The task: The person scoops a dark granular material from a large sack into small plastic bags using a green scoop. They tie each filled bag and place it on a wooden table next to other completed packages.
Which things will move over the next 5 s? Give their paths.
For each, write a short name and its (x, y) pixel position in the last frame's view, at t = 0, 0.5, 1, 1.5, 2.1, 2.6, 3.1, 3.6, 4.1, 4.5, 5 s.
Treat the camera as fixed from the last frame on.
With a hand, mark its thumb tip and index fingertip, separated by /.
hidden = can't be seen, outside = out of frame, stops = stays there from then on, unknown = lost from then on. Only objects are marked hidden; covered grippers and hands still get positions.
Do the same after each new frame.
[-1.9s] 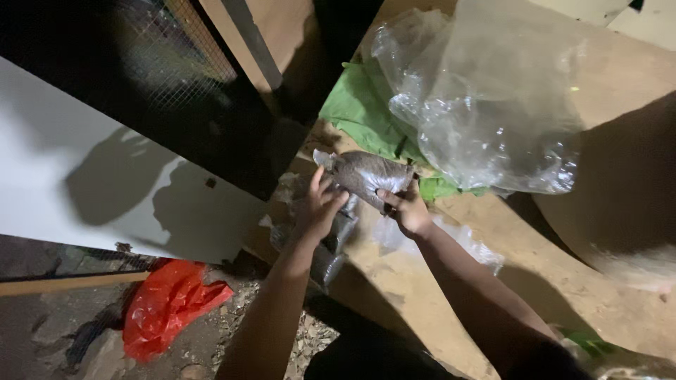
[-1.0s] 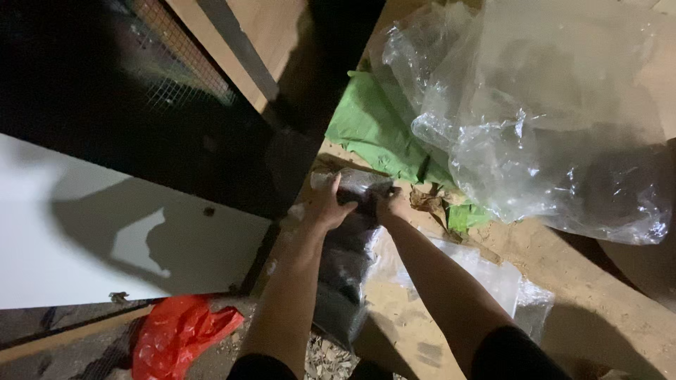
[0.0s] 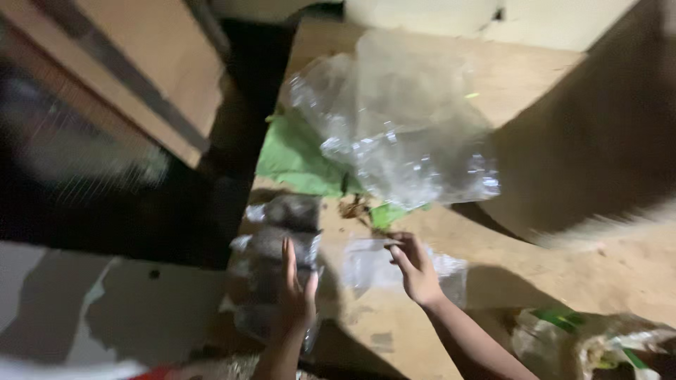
small clear plastic bag: hidden hidden hidden hidden (407, 272) (407, 272) (480, 285) (569, 270) (642, 301) outside outside
left hand: (313, 274)/(288, 243) (511, 312)/(486, 254) outside/(633, 338) outside/(573, 367) (470, 375)/(455, 349) (417, 339)/(422, 336) (456, 281)/(457, 275) (567, 301)/(559, 298) outside/(670, 325) outside outside/(670, 378)
right hand: (394, 249)/(394, 238) outside outside outside (531, 336)/(519, 325) (435, 293)/(433, 281) (556, 350)/(534, 326) outside/(669, 316) outside outside outside

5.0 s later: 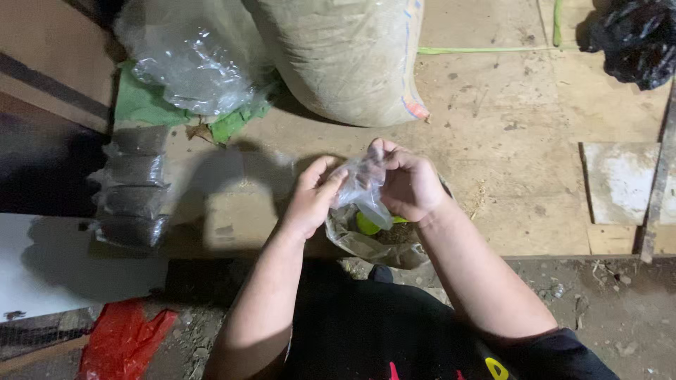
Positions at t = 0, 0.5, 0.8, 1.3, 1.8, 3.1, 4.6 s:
small clear plastic bag: (361, 188) (347, 176) (348, 178) (355, 164) (347, 173) (324, 148) (316, 153)
green plastic scoop: (372, 223) (372, 223) (372, 223) (372, 223) (372, 223) (372, 223) (395, 214)
small printed woven sack: (386, 227) (386, 227) (386, 227) (386, 227) (386, 227) (386, 227) (414, 212)
left hand: (342, 172)/(346, 170) (324, 165)/(312, 148) (339, 159)/(338, 143) (339, 173)/(336, 146) (321, 161)/(333, 158) (291, 126)/(293, 126) (374, 233)/(365, 216)
right hand: (384, 163)/(379, 154) (373, 168)/(376, 152) (356, 178)/(361, 158) (371, 149)/(368, 138) (364, 181)/(363, 159) (365, 162)/(389, 135) (402, 219)/(401, 213)

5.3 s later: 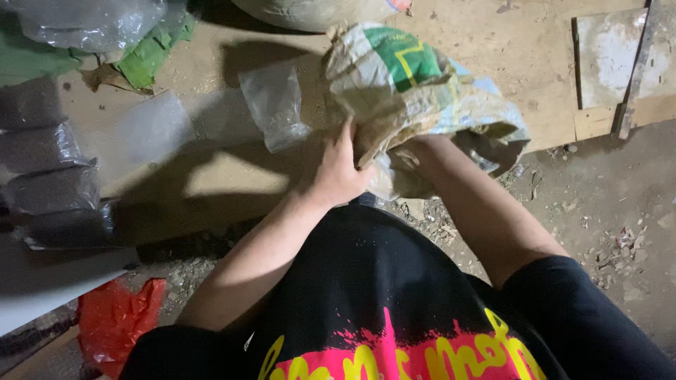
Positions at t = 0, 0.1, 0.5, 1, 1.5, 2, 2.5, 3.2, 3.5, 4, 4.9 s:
small clear plastic bag: (275, 106) (275, 106) (275, 106) (275, 106) (275, 106) (275, 106) (275, 106) (275, 106) (275, 106) (275, 109) (305, 107)
green plastic scoop: hidden hidden hidden hidden hidden hidden (342, 110) (367, 101) (399, 123) (415, 134) (421, 103)
small printed woven sack: (417, 111) (413, 106) (407, 103) (402, 89) (398, 85) (383, 81) (393, 95) (386, 103) (407, 119) (420, 127) (420, 127)
left hand: (371, 160)/(351, 112) (370, 157)/(350, 109) (376, 150)/(360, 100) (384, 137)/(378, 104) (359, 118)/(356, 71) (347, 119)/(338, 70) (321, 110)/(311, 69) (316, 102)/(311, 69) (336, 119)/(332, 82) (293, 151)/(276, 121) (291, 112)/(283, 107)
right hand: (391, 119)/(391, 110) (393, 117)/(393, 108) (393, 118)/(386, 102) (406, 119)/(406, 85) (377, 98)/(370, 72) (357, 107)/(345, 93) (349, 110)/(342, 103) (391, 116)/(389, 110) (422, 141)/(420, 134) (440, 147)/(433, 144) (444, 125)/(437, 122)

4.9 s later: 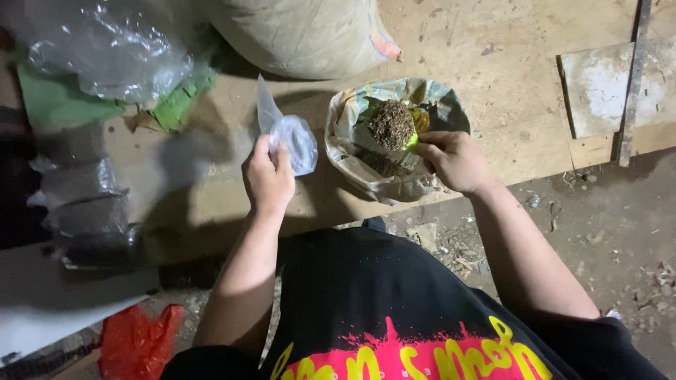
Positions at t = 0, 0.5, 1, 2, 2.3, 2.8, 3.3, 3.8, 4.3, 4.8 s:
small clear plastic bag: (287, 137) (413, 131) (455, 143) (441, 125) (457, 120) (481, 124) (506, 143) (467, 143) (503, 138) (434, 150)
green plastic scoop: (398, 129) (430, 128) (441, 125) (451, 104) (474, 77) (448, 72) (427, 93) (433, 117) (464, 83) (439, 93)
left hand: (282, 144)/(275, 140) (358, 107)/(360, 90) (389, 119)/(397, 103) (387, 105)/(395, 85) (385, 113)/(392, 86) (386, 121)/(391, 99) (387, 130)/(384, 131) (380, 124)/(379, 123) (400, 111)/(398, 112) (401, 111)/(398, 111)
right hand: (419, 146)/(414, 144) (472, 145)/(460, 137) (463, 140)/(471, 165) (479, 114)/(490, 142) (495, 118)/(504, 105) (447, 121)/(447, 112) (445, 136)/(457, 122) (459, 140)/(462, 130) (447, 138)/(460, 123) (423, 152)/(443, 152)

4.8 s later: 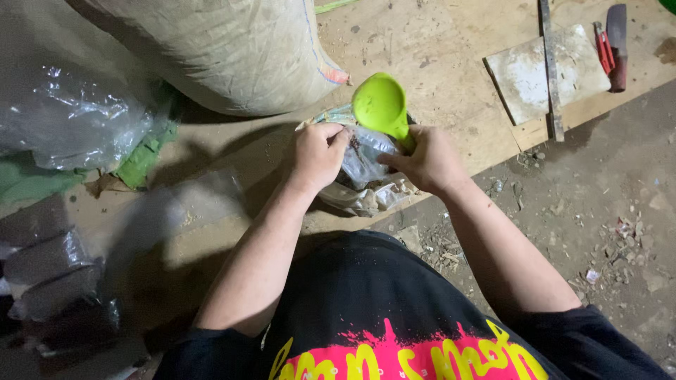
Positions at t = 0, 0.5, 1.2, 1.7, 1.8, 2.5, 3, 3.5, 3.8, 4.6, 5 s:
small clear plastic bag: (364, 156) (360, 161) (354, 175) (357, 173) (357, 168) (350, 155) (357, 139) (356, 145) (357, 142) (359, 147) (362, 153)
green plastic scoop: (382, 108) (382, 113) (391, 120) (394, 109) (393, 105) (369, 87) (381, 76) (386, 89) (396, 80) (391, 84) (387, 79)
left hand: (353, 130)/(350, 130) (353, 147)/(337, 150) (348, 150)/(337, 168) (350, 146)/(337, 168) (350, 143)/(339, 164) (340, 137)/(336, 138) (359, 141)/(345, 128) (328, 137)/(347, 129) (341, 140)/(342, 124) (342, 128)/(345, 135) (353, 149)/(354, 151)
right hand: (382, 161)/(400, 158) (374, 162)/(381, 153) (371, 165)/(381, 160) (376, 155)/(382, 136) (377, 159)/(385, 134) (368, 147)/(381, 136) (367, 137)/(379, 130) (383, 143)/(389, 135) (381, 135)/(391, 128) (384, 141)/(388, 127) (380, 147)/(389, 129)

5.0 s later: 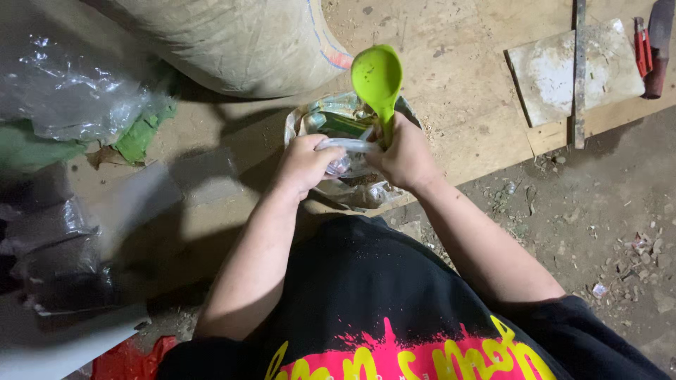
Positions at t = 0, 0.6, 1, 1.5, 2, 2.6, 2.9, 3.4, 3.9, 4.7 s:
small clear plastic bag: (349, 157) (353, 154) (355, 160) (351, 155) (354, 154) (360, 149) (359, 154) (359, 152) (361, 160) (352, 155)
green plastic scoop: (378, 82) (363, 89) (367, 96) (364, 99) (377, 85) (393, 76) (372, 105) (368, 104) (364, 99) (380, 95)
left hand: (341, 151)/(342, 153) (336, 149)/(331, 138) (335, 149)/(332, 144) (339, 154)/(333, 130) (328, 157)/(332, 135) (340, 136)/(335, 133) (330, 141)/(329, 126) (343, 144)/(339, 141) (347, 151)/(346, 146) (330, 141)/(348, 139)
right hand: (367, 154)/(378, 135) (367, 152)/(378, 137) (365, 158)/(385, 146) (370, 167)/(382, 152) (385, 144)/(391, 142) (373, 145)/(393, 138) (377, 169)/(390, 149) (386, 157)/(395, 145) (386, 151)/(390, 136) (372, 159)/(378, 146)

